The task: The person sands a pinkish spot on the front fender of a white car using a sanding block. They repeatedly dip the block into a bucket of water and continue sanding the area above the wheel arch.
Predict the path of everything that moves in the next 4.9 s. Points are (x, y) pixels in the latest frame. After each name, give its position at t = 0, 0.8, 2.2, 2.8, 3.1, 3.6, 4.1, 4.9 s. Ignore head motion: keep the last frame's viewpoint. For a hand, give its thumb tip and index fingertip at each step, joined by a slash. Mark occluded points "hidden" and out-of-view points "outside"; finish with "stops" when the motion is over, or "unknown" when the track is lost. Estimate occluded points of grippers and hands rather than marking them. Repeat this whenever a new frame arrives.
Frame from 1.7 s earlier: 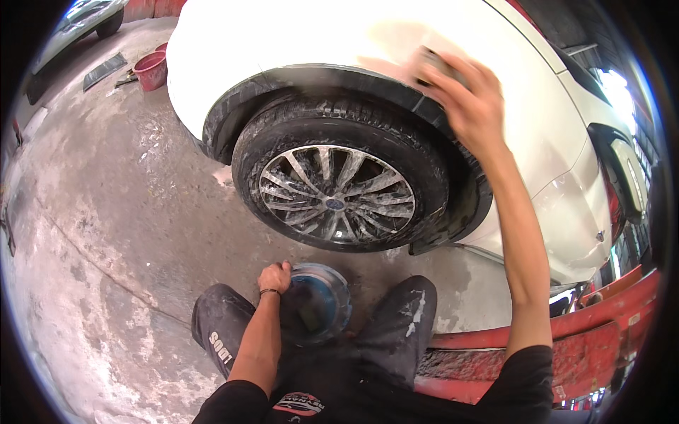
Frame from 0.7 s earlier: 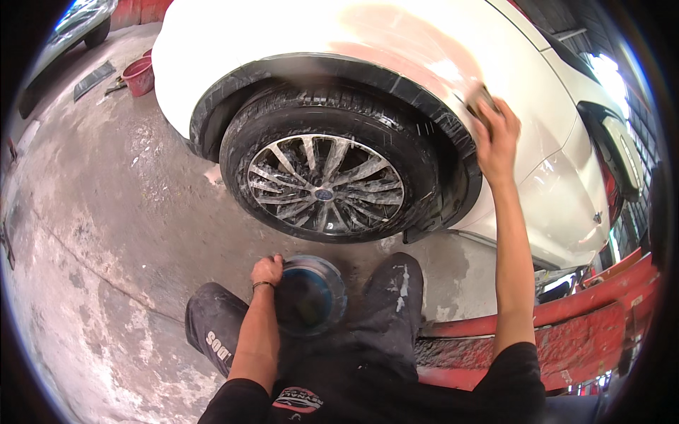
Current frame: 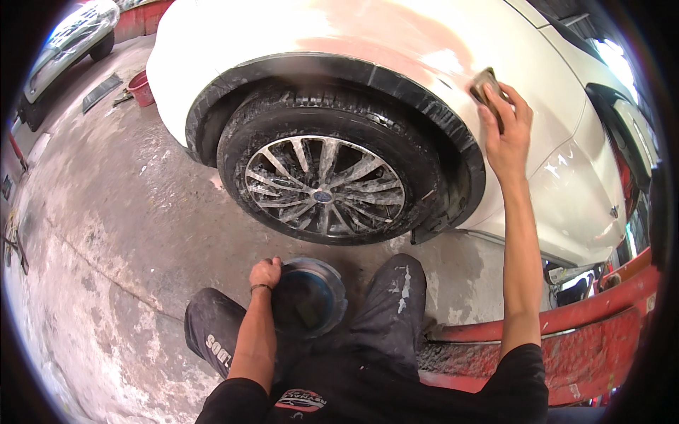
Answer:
wooden sanding block: (487, 89) (284, 253) (249, 255) (235, 255) (256, 238) (263, 236) (248, 244) (273, 249)
dark sandpaper sheet: (487, 89) (279, 246) (245, 247) (233, 248) (256, 236) (263, 234) (246, 238) (272, 242)
left hand: (275, 256)/(270, 263) (267, 247)/(274, 242) (241, 240)/(234, 228) (226, 239)/(222, 229) (254, 230)/(248, 219) (261, 230)/(254, 219) (246, 231)/(237, 222) (274, 234)/(254, 223)
right hand: (480, 107)/(481, 86) (283, 237)/(280, 236) (279, 296)/(284, 302) (283, 226)/(284, 236) (455, 51)/(449, 34) (270, 31)/outside (295, 272)/(301, 273) (289, 289)/(288, 283)

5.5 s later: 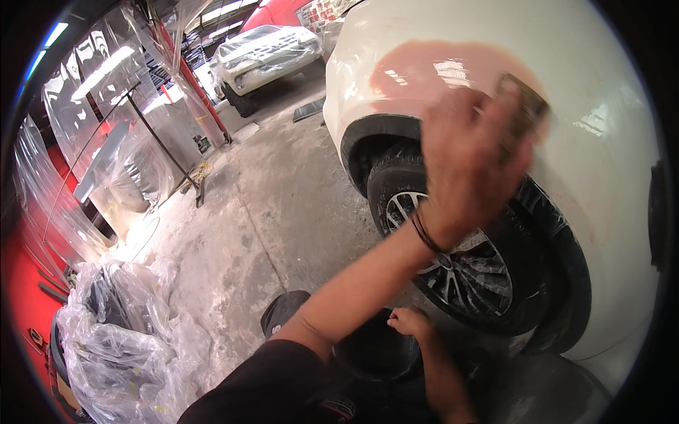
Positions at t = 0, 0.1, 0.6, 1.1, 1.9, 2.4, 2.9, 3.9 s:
wooden sanding block: (520, 111) (459, 74) (361, 219) (350, 307) (343, 278) (354, 287) (359, 291) (354, 284)
dark sandpaper sheet: (520, 111) (462, 74) (361, 219) (358, 304) (335, 283) (342, 291) (341, 280) (344, 280)
left hand: (519, 130)/(505, 89) (462, 64)/(434, 44) (360, 215)/(357, 198) (358, 302)/(365, 298) (330, 276)/(350, 277) (336, 281)/(346, 277) (327, 269)/(337, 261) (336, 276)/(346, 262)
right hand: (388, 322)/(393, 319) (392, 321)/(396, 317) (398, 282)/(401, 271) (373, 303)/(376, 291) (342, 307)/(352, 292) (346, 301)/(362, 290) (357, 299)/(364, 287) (350, 305)/(361, 282)

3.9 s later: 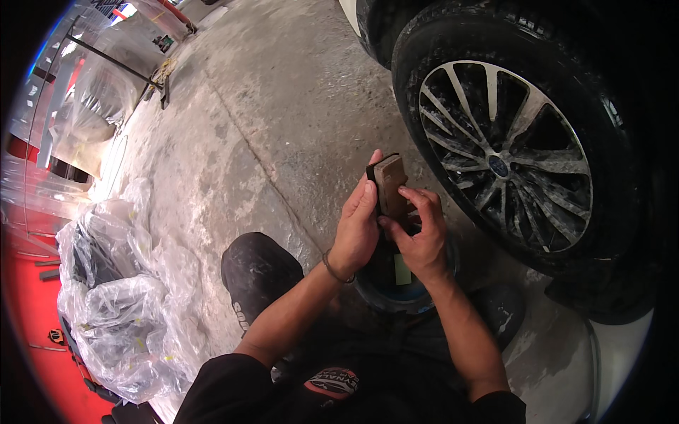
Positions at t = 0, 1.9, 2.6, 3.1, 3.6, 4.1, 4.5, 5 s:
wooden sanding block: (392, 191) (371, 172) (344, 166) (386, 164) (413, 111) hidden hidden hidden
dark sandpaper sheet: (377, 184) (372, 162) (344, 163) (386, 164) (413, 111) hidden hidden hidden
left hand: (368, 181)/(376, 154) (354, 145)/(376, 132) (341, 139)/(350, 133) (391, 138)/(395, 133) (422, 117)/(414, 89) unknown
right hand: (384, 222)/(403, 189) (397, 223)/(385, 228) (393, 231)/(393, 241) unknown

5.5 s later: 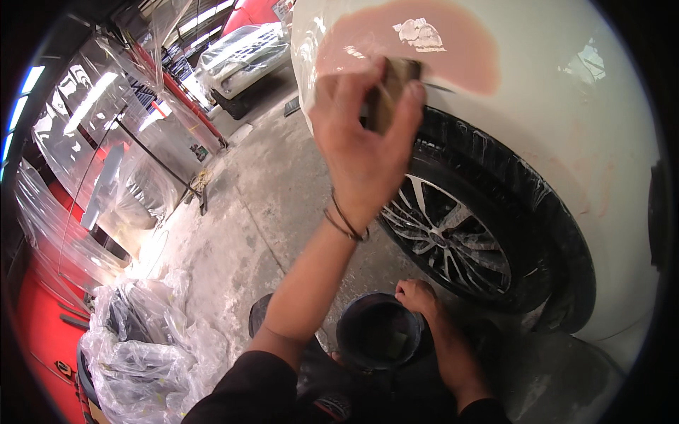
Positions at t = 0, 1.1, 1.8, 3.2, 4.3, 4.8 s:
wooden sanding block: (394, 93) (325, 92) (332, 73) (505, 97) (358, 70) (407, 45)
dark sandpaper sheet: (396, 90) (324, 88) (332, 71) (504, 94) (357, 68) (409, 43)
left hand: (402, 76)/(361, 59) (330, 56)/(312, 56) (341, 66)/(320, 65) (483, 115)/(472, 82) (370, 72)/(351, 61) (428, 53)/(396, 29)
right hand: (397, 296)/(400, 293) (393, 303)/(394, 295) (399, 306)/(400, 297) (401, 304)/(402, 295) (408, 305)/(408, 295) (402, 302)/(402, 292)

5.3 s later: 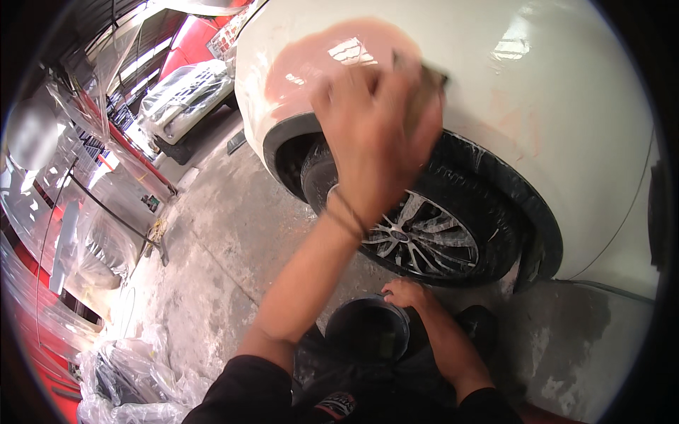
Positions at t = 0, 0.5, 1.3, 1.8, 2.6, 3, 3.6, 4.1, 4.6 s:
wooden sanding block: (420, 90) (428, 86) (342, 59) (303, 52) (261, 78) (305, 67) (274, 68) (261, 105) (277, 98)
dark sandpaper sheet: (422, 88) (428, 84) (342, 58) (303, 52) (261, 78) (305, 67) (274, 68) (261, 105) (277, 98)
left hand: (431, 88)/(403, 64) (435, 102)/(419, 68) (328, 41)/(311, 37) (318, 61)/(294, 59) (273, 70)/(256, 74) (325, 68)/(301, 62) (290, 59)/(271, 63) (270, 90)/(258, 95) (292, 93)/(273, 93)

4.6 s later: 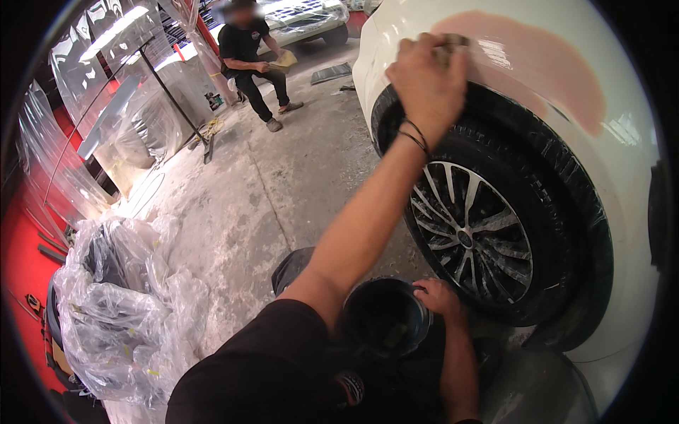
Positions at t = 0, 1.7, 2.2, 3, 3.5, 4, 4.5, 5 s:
wooden sanding block: (450, 53) hidden hidden hidden hidden hidden (369, 286) (397, 238)
dark sandpaper sheet: (450, 53) hidden hidden hidden hidden hidden (380, 286) (403, 245)
left hand: (468, 58)/(447, 47) (405, 232)/(404, 224) (408, 240)/(407, 234) (422, 272)/(424, 267) (409, 324)/(408, 318) (404, 326)/(403, 320) (402, 275)/(399, 277) (387, 231)/(391, 241)

